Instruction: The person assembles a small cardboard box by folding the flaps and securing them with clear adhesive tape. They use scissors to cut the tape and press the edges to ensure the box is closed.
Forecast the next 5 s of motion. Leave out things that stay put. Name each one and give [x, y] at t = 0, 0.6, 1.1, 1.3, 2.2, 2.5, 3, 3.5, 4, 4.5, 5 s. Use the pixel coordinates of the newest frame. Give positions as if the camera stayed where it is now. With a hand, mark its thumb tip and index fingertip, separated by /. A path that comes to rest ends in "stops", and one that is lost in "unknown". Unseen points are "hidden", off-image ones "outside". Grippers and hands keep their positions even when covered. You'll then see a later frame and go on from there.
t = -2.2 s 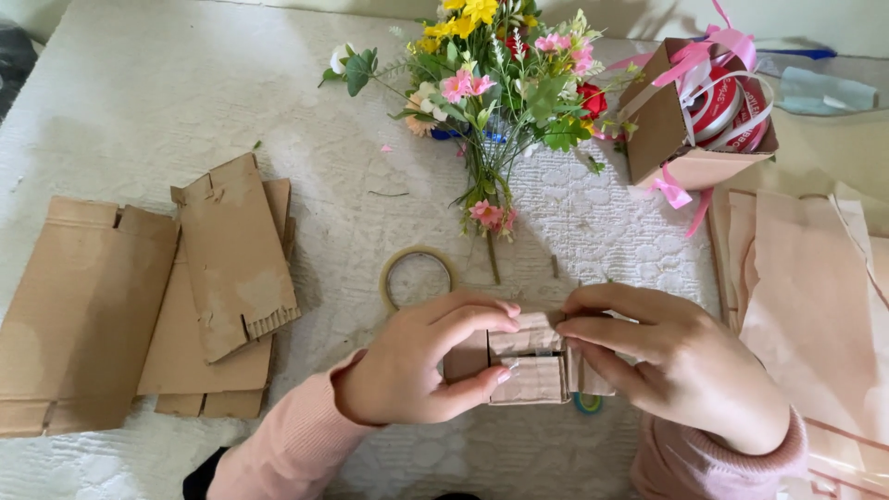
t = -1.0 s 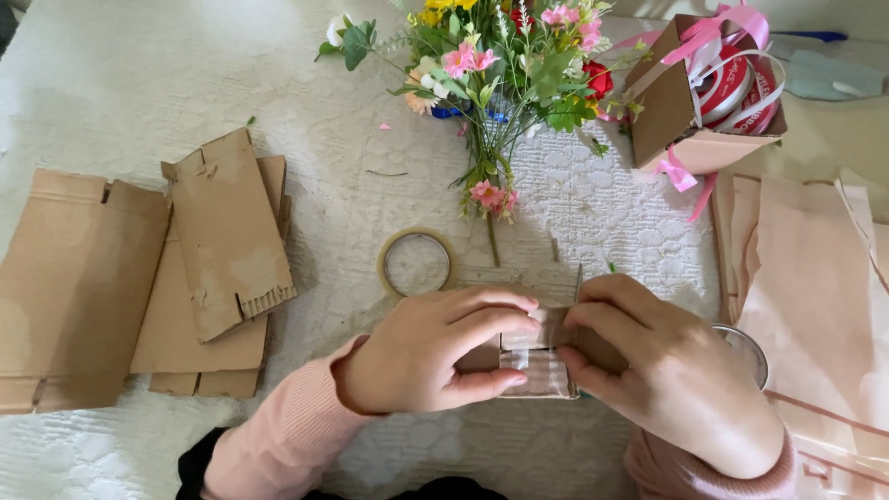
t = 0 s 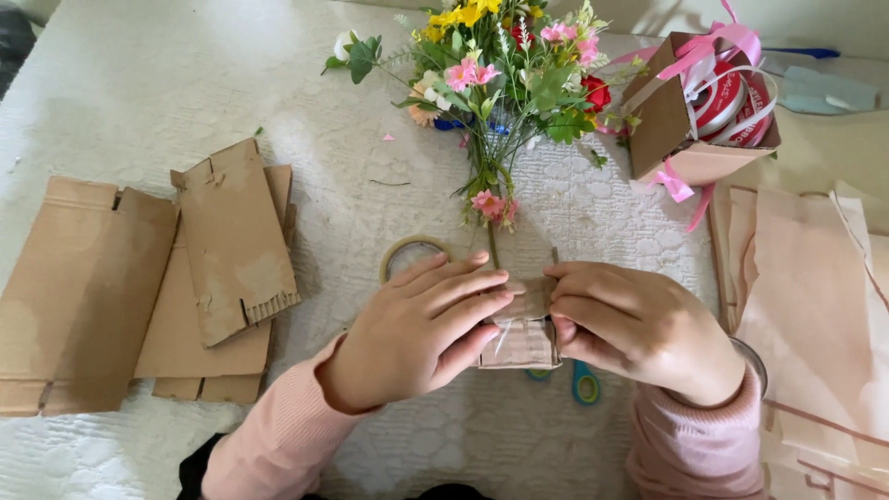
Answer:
left hand: [495, 328]/[509, 298] [474, 320]/[476, 302] [479, 318]/[473, 318] [479, 321]/[469, 325] [487, 315]/[481, 325] [485, 310]/[482, 318] [487, 308]/[486, 313] [479, 311]/[483, 317] [481, 316]/[492, 300] [491, 404]/[523, 337] [507, 371]/[520, 331]
right hand: [553, 327]/[560, 312] [541, 327]/[548, 312] [552, 345]/[527, 292] [550, 370]/[519, 303] [561, 373]/[525, 326] [559, 370]/[525, 322] [566, 365]/[532, 307] [556, 345]/[549, 316] [553, 314]/[553, 316] [570, 316]/[564, 317] [563, 328]/[560, 324]

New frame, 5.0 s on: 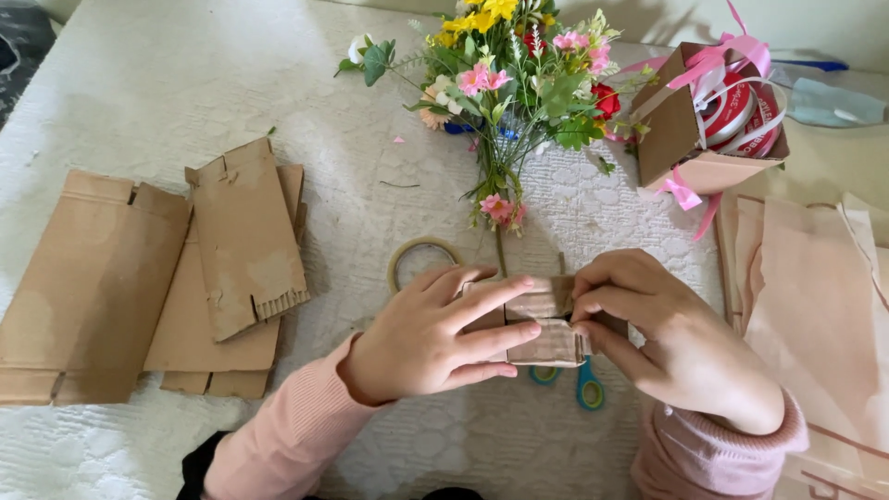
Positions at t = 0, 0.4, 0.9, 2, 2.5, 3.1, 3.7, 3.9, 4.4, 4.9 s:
small cardboard box: [542, 321] [548, 318] [544, 317] [544, 317] [544, 324] [545, 368] [523, 388] [519, 383] stops
left hand: [520, 369]/[534, 329] [518, 362]/[542, 321] [512, 361]/[536, 323] [506, 358]/[523, 317] [502, 365]/[525, 329] [518, 413]/[535, 351] [516, 430]/[541, 389] [528, 421]/[524, 346] [513, 424]/[517, 349] [501, 413]/[522, 351]
right hand: [577, 326]/[574, 323] [595, 324]/[585, 299] [591, 340]/[571, 315] [572, 371]/[537, 306] [578, 386]/[559, 264] [603, 404]/[561, 324] [551, 425]/[501, 342] [565, 423]/[525, 324] [540, 449]/[521, 315] [533, 445]/[527, 334]

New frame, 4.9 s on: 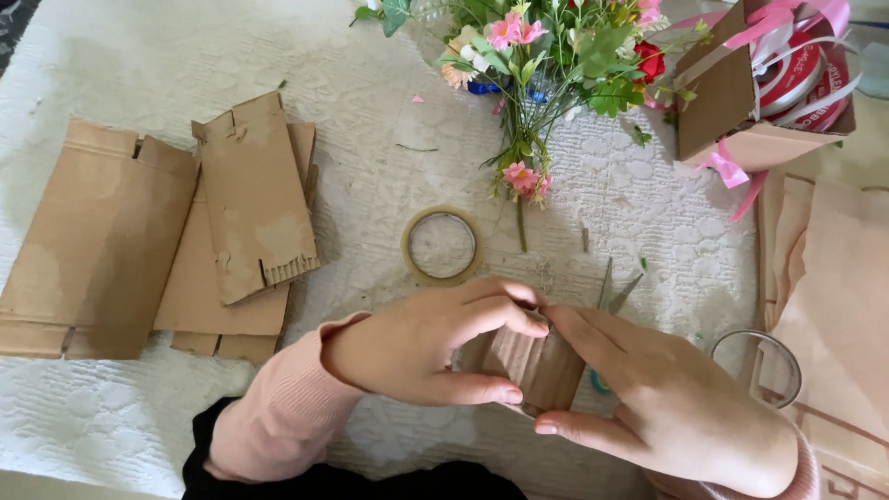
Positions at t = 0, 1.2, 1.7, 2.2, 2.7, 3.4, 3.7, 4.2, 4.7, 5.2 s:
small cardboard box: [528, 364] [539, 359] [543, 358] [555, 372] [553, 362] [553, 360] [556, 361] [554, 367] [550, 366] [550, 360]
left hand: [512, 395]/[538, 331] [520, 380]/[544, 331] [539, 386]/[549, 312] [558, 432]/[553, 328] [551, 414]/[550, 313] [547, 417]/[554, 313] [550, 416]/[553, 317] [547, 431]/[546, 326] [544, 411]/[542, 321] [542, 402]/[536, 313]
right hand: [544, 429]/[544, 313] [542, 431]/[561, 312] [561, 423]/[559, 310] [586, 429]/[556, 320] [577, 424]/[555, 321] [571, 421]/[561, 309] [579, 428]/[560, 301] [588, 447]/[565, 305] [573, 424]/[560, 315] [574, 411]/[548, 315]

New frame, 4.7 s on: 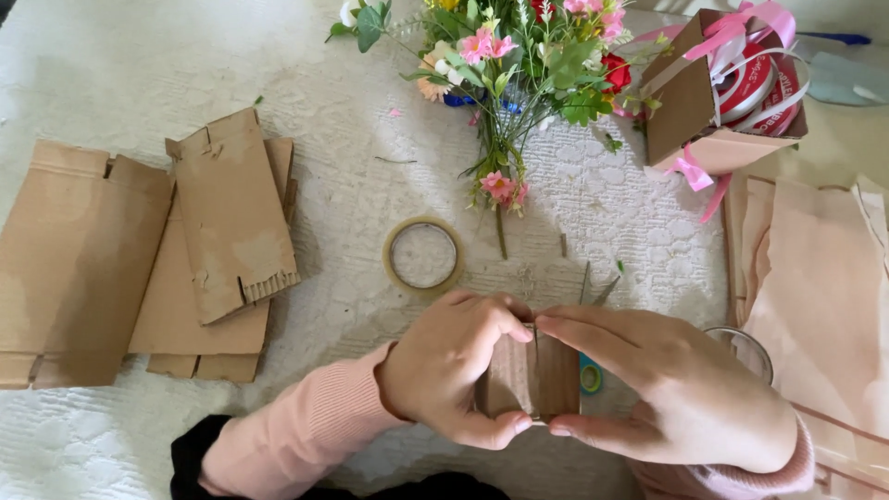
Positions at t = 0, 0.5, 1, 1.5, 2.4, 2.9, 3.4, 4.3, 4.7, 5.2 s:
small cardboard box: [532, 375] [532, 369] [532, 368] [531, 377] [531, 376] [530, 383] [533, 379] [539, 424] [527, 378] [527, 377]
left hand: [528, 421]/[523, 331] [526, 412]/[517, 323] [511, 366]/[509, 331] [527, 370]/[510, 341] [525, 371]/[513, 335] [521, 368]/[515, 346] [528, 364]/[515, 345] [547, 494]/[544, 429] [536, 441]/[526, 380] [531, 444]/[524, 373]
right hand: [557, 432]/[540, 324] [558, 419]/[528, 324] [562, 425]/[531, 377] [557, 434]/[521, 323] [556, 331]/[550, 340] [544, 360]/[540, 339] [559, 409]/[546, 331] [554, 480]/[552, 388] [534, 435]/[537, 362] [534, 435]/[544, 395]

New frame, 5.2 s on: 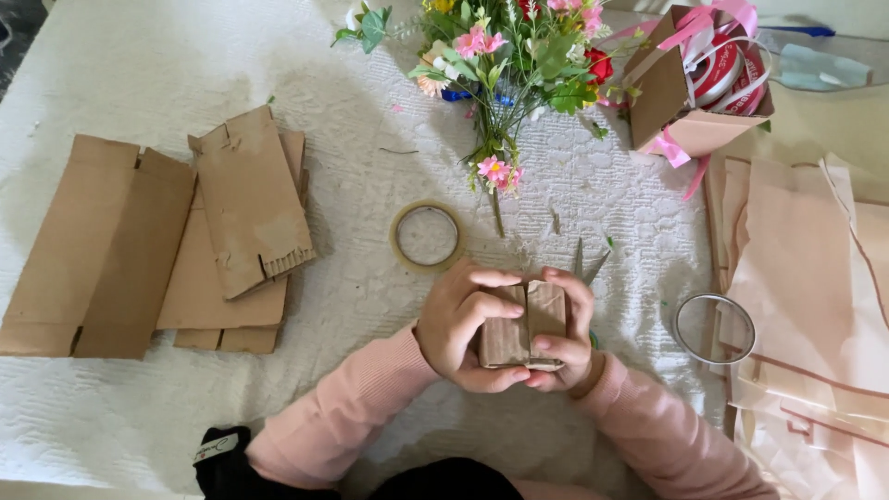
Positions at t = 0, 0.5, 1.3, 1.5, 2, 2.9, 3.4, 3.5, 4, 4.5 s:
small cardboard box: [524, 325] [522, 325] [519, 327] [522, 327] [526, 327] [464, 366] [522, 324] [530, 317] [510, 309] [510, 313]
roll of clear tape: [426, 235] [426, 235] [426, 235] [426, 235] [426, 235] [467, 201] [485, 188] [481, 191] [531, 171] [516, 189]
left hand: [529, 375]/[520, 315] [527, 378]/[515, 308] [538, 360]/[514, 303] [536, 359]/[510, 304] [534, 355]/[509, 301] [446, 253]/[449, 236] [474, 255]/[477, 231] [468, 261]/[471, 235] [513, 241]/[516, 235] [484, 207]/[515, 219]
right hand: [533, 383]/[540, 344] [521, 386]/[527, 365] [563, 395]/[549, 322] [552, 386]/[545, 315] [513, 391]/[539, 286] [505, 376]/[520, 279] [489, 374]/[483, 309] [482, 354]/[489, 307] [526, 381]/[498, 306] [576, 211]/[544, 173]

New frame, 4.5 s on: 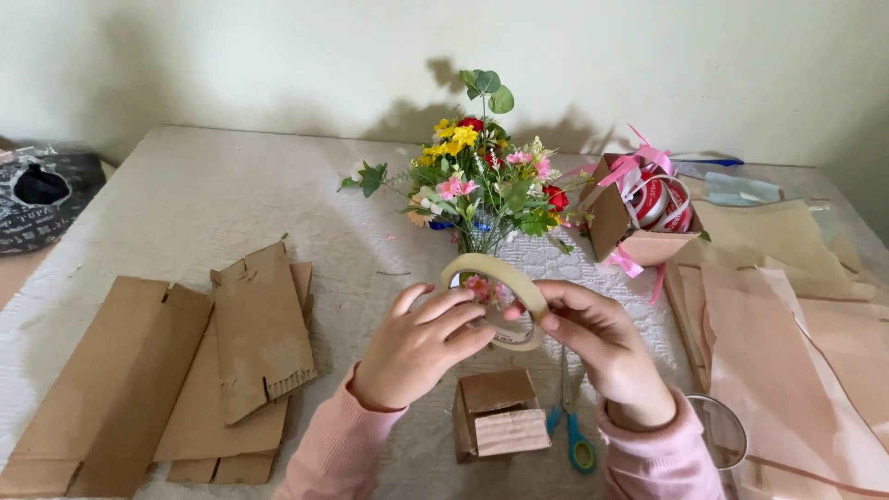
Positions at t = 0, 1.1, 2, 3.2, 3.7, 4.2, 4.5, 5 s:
roll of clear tape: [493, 303] [472, 300] [479, 333] outside outside [538, 497] outside outside
left hand: [468, 319]/[494, 329] [470, 332]/[485, 324] [493, 379]/[508, 365] outside/[566, 484] outside/[528, 424] outside/[529, 428] outside/[537, 422] outside/[536, 444]
right hand: [541, 320]/[512, 291] [544, 316]/[532, 285] [548, 332]/[551, 324] [592, 414]/[589, 417] [545, 375]/[538, 379] [528, 354]/[530, 365] [520, 354]/[516, 362] [516, 349]/[518, 359]

